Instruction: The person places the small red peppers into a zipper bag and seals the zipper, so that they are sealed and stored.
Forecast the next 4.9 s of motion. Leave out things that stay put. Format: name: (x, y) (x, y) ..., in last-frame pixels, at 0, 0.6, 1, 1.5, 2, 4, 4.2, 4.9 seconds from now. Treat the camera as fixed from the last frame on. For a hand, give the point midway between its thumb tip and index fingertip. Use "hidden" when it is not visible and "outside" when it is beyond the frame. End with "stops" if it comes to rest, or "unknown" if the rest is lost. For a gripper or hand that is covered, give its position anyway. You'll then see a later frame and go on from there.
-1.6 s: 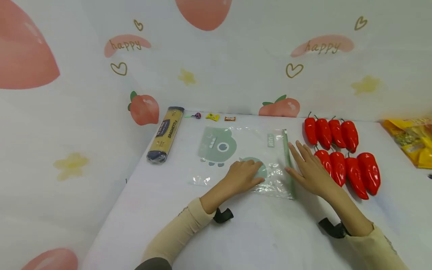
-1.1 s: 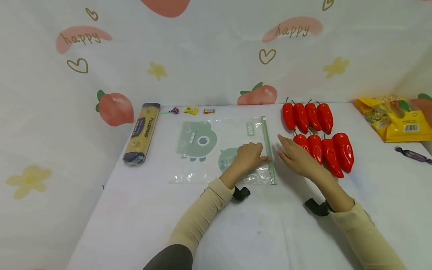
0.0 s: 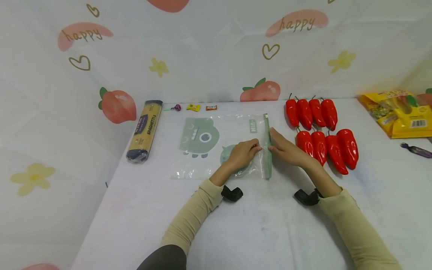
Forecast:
small red pepper: (304, 143) (304, 143) (304, 143) (304, 150) (299, 151) (248, 139) stops
small red pepper: (319, 147) (319, 147) (319, 147) (319, 147) (319, 147) (319, 147) (291, 148) (268, 148)
left hand: (259, 150) (256, 148) (243, 145) (246, 146) (248, 147) (252, 144) stops

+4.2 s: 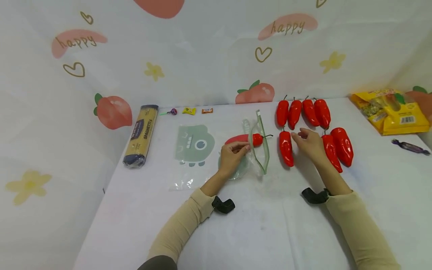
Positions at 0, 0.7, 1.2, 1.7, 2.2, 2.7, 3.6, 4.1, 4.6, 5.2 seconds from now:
small red pepper: (286, 148) (264, 148) (254, 149) (252, 153) stops
small red pepper: (331, 152) (331, 152) (331, 152) (328, 152) (324, 152) (288, 124) (243, 131) stops
small red pepper: (342, 146) (342, 146) (342, 146) (342, 146) (342, 146) (342, 146) (342, 146) (340, 144) (338, 143) (288, 123)

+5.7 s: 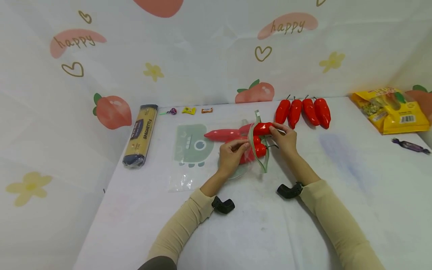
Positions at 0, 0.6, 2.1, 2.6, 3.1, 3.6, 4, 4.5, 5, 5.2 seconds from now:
small red pepper: (260, 130) (215, 149) stops
small red pepper: (282, 111) (282, 111) (280, 127) (272, 134) (254, 138) (249, 143) stops
small red pepper: (295, 113) (295, 113) (295, 113) (295, 113) (295, 113) (295, 113) (298, 115) (288, 116) (303, 116) (293, 126)
right hand: (271, 124) (287, 100) (291, 117) (289, 121) (267, 130) (289, 113) (302, 95) (290, 105) (309, 98) (306, 107)

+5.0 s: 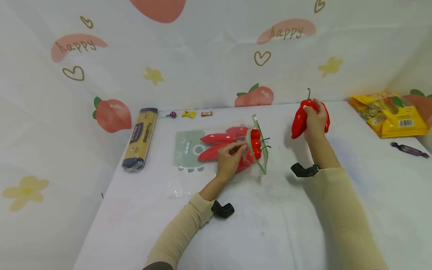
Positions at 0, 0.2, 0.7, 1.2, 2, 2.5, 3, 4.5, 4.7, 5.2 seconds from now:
small red pepper: (301, 119) (291, 129) (266, 147) (253, 157) (246, 161) stops
small red pepper: (309, 114) (309, 114) (309, 114) (309, 114) (309, 114) (305, 114) (299, 117) (252, 143) stops
right hand: (308, 102) (305, 111) (282, 135) (265, 148) (315, 101) (310, 105) (305, 106) (263, 135) (279, 126) (331, 100)

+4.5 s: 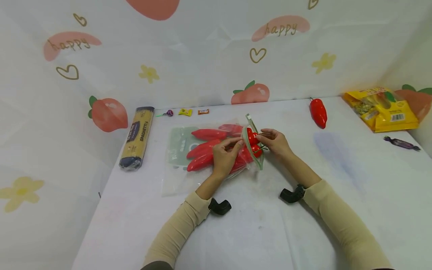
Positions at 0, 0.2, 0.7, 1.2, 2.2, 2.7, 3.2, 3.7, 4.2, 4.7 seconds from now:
small red pepper: (318, 113) (318, 113) (317, 113) (315, 113) (268, 125) (246, 132) (234, 134) (234, 134) (234, 134) hidden
right hand: (259, 132) (275, 123) (325, 96) (321, 105) (280, 115) (262, 124) (264, 127) (262, 142) (251, 139) unknown

